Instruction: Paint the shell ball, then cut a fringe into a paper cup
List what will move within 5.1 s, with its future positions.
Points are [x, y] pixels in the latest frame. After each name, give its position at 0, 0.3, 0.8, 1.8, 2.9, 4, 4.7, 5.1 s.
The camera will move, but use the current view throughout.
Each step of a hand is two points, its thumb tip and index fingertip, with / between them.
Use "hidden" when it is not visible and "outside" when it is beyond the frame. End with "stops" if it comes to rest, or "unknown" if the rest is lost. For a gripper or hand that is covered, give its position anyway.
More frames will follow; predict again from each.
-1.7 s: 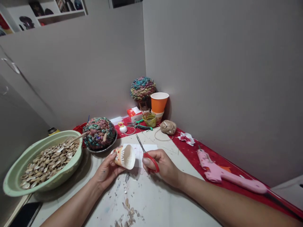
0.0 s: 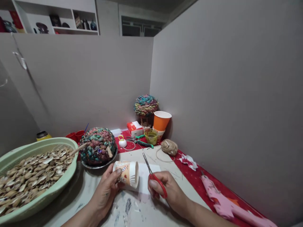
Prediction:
small printed paper cup with fringed rim: [127, 173] [125, 176] [123, 171] [126, 172] [126, 167] [125, 171] [122, 177] [122, 176]
red-handled scissors: [152, 175] [149, 176] [145, 160] [149, 153] [149, 154] [142, 162] [151, 205] [149, 207]
left hand: [122, 167]/[123, 162] [121, 168]/[123, 162] [116, 164]/[120, 163] [133, 183]/[126, 170] [130, 176]/[123, 160] [118, 164]/[121, 161] [120, 170]/[122, 164] [119, 169]/[121, 165]
right hand: [148, 180]/[154, 196] [145, 181]/[151, 198] [145, 156]/[143, 174] [149, 151]/[143, 165] [147, 151]/[143, 167] [141, 161]/[141, 180] [149, 216]/outside outside/[168, 225]

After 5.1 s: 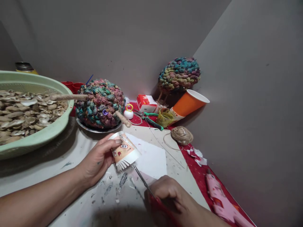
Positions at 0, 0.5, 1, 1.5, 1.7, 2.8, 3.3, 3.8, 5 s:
right hand: [146, 221]/[170, 218] [153, 224]/[168, 217] [153, 222]/[168, 216] [153, 220]/[170, 216] [154, 221]/[168, 216] [158, 220]/[171, 219] [156, 217]/[170, 224] [150, 222]/[170, 226] [156, 224]/[170, 213]

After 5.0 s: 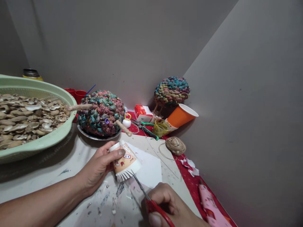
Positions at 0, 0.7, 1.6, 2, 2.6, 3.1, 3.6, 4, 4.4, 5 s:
small printed paper cup with fringed rim: [125, 161] [125, 161] [127, 165] [127, 166] [127, 168] [126, 163] [126, 157] stops
red-handled scissors: [148, 199] [151, 199] [152, 202] [152, 203] [152, 206] [152, 207] [154, 203] [154, 201] stops
left hand: [127, 150]/[126, 148] [127, 150]/[129, 145] [131, 155]/[128, 150] [131, 155]/[127, 149] [132, 159]/[129, 150] [128, 152]/[129, 146] [125, 147]/[126, 142] stops
right hand: outside/[166, 224] [154, 224]/[169, 224] [155, 223]/[168, 225] [153, 225]/[168, 226] outside outside outside outside/[171, 226] outside/[171, 226] outside/[171, 226]

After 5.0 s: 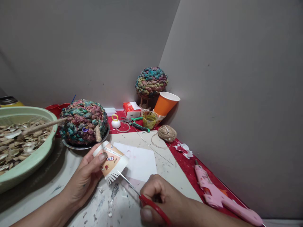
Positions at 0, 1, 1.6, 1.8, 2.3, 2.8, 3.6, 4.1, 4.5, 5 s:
small printed paper cup with fringed rim: [112, 161] [114, 162] [114, 165] [114, 166] [114, 167] [114, 169] [114, 164] [115, 154] [118, 155] [123, 157]
red-handled scissors: [141, 196] [142, 197] [143, 199] [143, 201] [143, 201] [143, 200] [150, 196] [147, 184] [146, 180] [145, 180]
left hand: [108, 153]/[110, 145] [108, 155]/[110, 145] [109, 158]/[109, 145] [110, 159]/[111, 146] [111, 161]/[112, 146] [113, 161]/[114, 148] [110, 153]/[112, 147] [111, 154]/[110, 147] [115, 158]/[113, 147] [118, 161]/[114, 148]
right hand: [139, 225]/[161, 217] [145, 223]/[164, 217] [147, 223]/[162, 224] [146, 223]/[164, 222] [146, 219]/outside [148, 220]/[161, 222] [158, 222]/[159, 226] [156, 193]/[158, 220] [153, 182]/[158, 213] [150, 183]/[156, 211]

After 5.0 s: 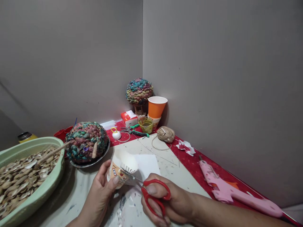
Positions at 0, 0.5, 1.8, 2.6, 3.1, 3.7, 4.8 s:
small printed paper cup with fringed rim: [123, 168] [123, 168] [124, 170] [124, 172] [119, 169] [114, 172] [114, 175]
red-handled scissors: [143, 186] [143, 187] [144, 188] [144, 188] [146, 226] [148, 200] [144, 201]
left hand: [118, 172]/[115, 160] [119, 174]/[117, 161] [120, 176]/[119, 165] [121, 176]/[119, 166] [112, 167]/[112, 161] [105, 166]/[106, 159] [106, 167]/[106, 158]
right hand: [147, 188]/[159, 214] [146, 192]/[160, 211] [145, 197]/[160, 212] [147, 200]/[162, 208] outside [154, 223]/outside [142, 226]/[164, 215]

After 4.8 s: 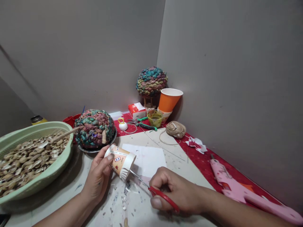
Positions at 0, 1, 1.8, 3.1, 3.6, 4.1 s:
red-handled scissors: [151, 189] [151, 188] [150, 189] [150, 194] stops
right hand: [150, 212]/[171, 204] [150, 212]/[171, 204] [151, 210]/[171, 206] [151, 222]/[172, 211] [150, 223]/[171, 210] [150, 222]/[170, 208]

